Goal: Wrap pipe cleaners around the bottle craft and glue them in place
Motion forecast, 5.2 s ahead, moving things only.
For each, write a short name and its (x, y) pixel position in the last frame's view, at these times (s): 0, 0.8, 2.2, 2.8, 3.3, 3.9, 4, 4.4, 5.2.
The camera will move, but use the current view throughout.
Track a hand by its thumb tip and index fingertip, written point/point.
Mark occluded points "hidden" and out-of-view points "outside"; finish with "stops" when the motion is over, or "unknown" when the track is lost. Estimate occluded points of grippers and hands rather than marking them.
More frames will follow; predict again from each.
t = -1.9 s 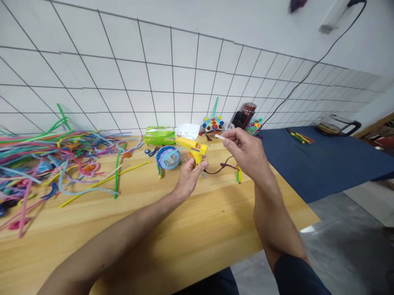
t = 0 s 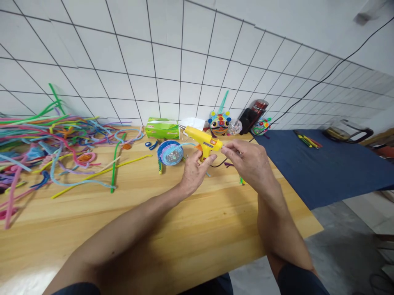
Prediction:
yellow hot glue gun: (204, 141) (196, 134) (201, 138) (216, 135) (214, 142) (210, 145) (209, 145) (209, 145) (213, 143)
long white glue stick: hidden (237, 149) (244, 151) (249, 155) (241, 174) (239, 183) (237, 183) (237, 183) (240, 185)
left hand: (218, 152)/(211, 157) (214, 149)/(208, 152) (216, 151)/(212, 155) (217, 168)/(208, 171) (241, 157)/(234, 176) (235, 153)/(236, 172) stops
right hand: (221, 148)/(220, 155) (194, 160)/(198, 164) (218, 140)/(216, 139) (208, 142)/(204, 144) (210, 163)/(214, 165) (206, 164)/(204, 166) (207, 163)/(204, 166) (206, 164)/(204, 163) (214, 167)/(204, 159)

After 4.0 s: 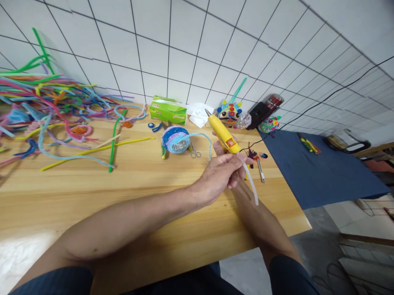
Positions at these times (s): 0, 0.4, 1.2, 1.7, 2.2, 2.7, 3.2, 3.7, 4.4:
yellow hot glue gun: (224, 135) (225, 135) (225, 134) (227, 135) (225, 135) (225, 135) (223, 135) (228, 131) (235, 127)
long white glue stick: (251, 179) (251, 180) (251, 181) (248, 180) (250, 179) (253, 182) (252, 181) (260, 165) (271, 144)
left hand: (255, 148)/(250, 169) (256, 146)/(251, 168) (255, 145)/(250, 169) (249, 154)/(250, 171) (248, 155)/(248, 172) (253, 148)/(249, 171) (252, 146)/(247, 170) (240, 149)/(238, 162) (179, 152)/(182, 126)
right hand: (219, 154)/(215, 157) (218, 155)/(216, 153) (222, 159)/(212, 149) (222, 157)/(212, 164) (220, 158)/(214, 168) (229, 167)/(214, 162) (216, 160)/(218, 169) unknown

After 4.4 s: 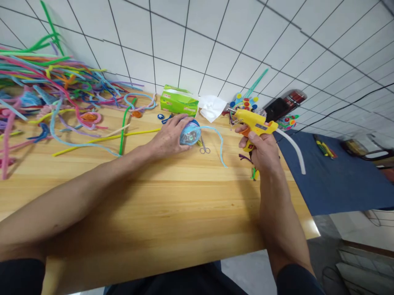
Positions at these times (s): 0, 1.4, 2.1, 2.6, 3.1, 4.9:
yellow hot glue gun: (254, 124) (219, 141) (216, 140) (217, 141) (217, 141) (237, 126)
long white glue stick: (295, 146) (246, 161) (243, 160) (244, 162) (244, 161) (267, 130)
light blue pipe cleaner: (215, 129) (201, 114) (201, 114) (202, 113) stops
right hand: (245, 130)/(243, 131) (215, 148)/(215, 142) (213, 148)/(212, 143) (214, 149)/(214, 145) (213, 149)/(214, 147) (234, 131)/(237, 132)

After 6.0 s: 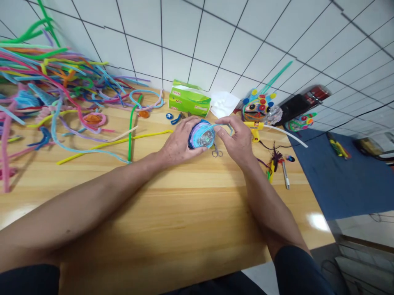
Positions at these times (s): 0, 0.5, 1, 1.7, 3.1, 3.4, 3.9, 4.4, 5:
light blue pipe cleaner: (220, 125) (219, 130) (218, 132) (219, 135) stops
left hand: (204, 150)/(203, 122) (199, 139)/(202, 123) (200, 139)/(201, 123) (200, 140)/(201, 124) (200, 138)/(197, 124) (202, 138)/(197, 124) (201, 137)/(196, 124) (201, 137)/(202, 123) (204, 136)/(201, 124)
right hand: (213, 126)/(213, 125) (210, 129)/(211, 134) (209, 131)/(211, 135) (211, 134)/(210, 138) (210, 136)/(210, 139) (209, 136)/(210, 139) (211, 136)/(213, 139) (210, 135)/(212, 138) (207, 137)/(213, 140)

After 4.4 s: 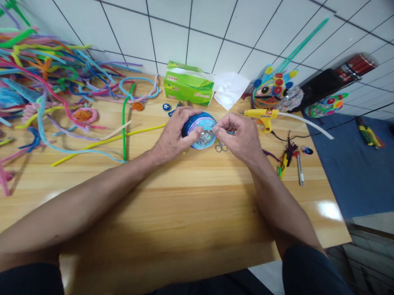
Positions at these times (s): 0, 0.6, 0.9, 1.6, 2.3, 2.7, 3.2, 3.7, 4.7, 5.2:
left hand: (202, 131)/(203, 115) (205, 131)/(202, 115) (205, 131)/(202, 115) (209, 136)/(203, 117) (205, 137)/(200, 114) (203, 136)/(199, 114) (203, 137)/(200, 114) (204, 137)/(199, 114) (199, 132)/(194, 111) (198, 140)/(196, 110)
right hand: (212, 129)/(215, 132) (209, 130)/(216, 133) (212, 131)/(215, 133) (210, 132)/(214, 134) (212, 130)/(219, 133) (212, 131)/(217, 134) (211, 131)/(217, 133) (209, 132)/(219, 130) (204, 129)/(209, 116) (203, 128)/(207, 116)

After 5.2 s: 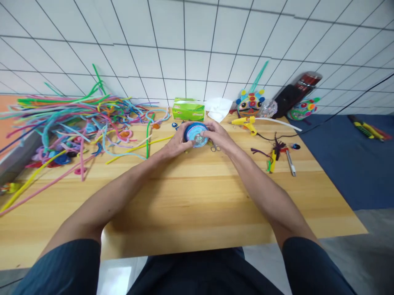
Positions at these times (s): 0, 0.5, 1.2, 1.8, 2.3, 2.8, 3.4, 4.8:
left hand: (197, 143)/(194, 124) (196, 137)/(192, 125) (195, 138)/(191, 125) (196, 139)/(192, 125) (196, 139)/(192, 125) (195, 140)/(191, 125) (196, 140)/(195, 128) (194, 140)/(198, 133)

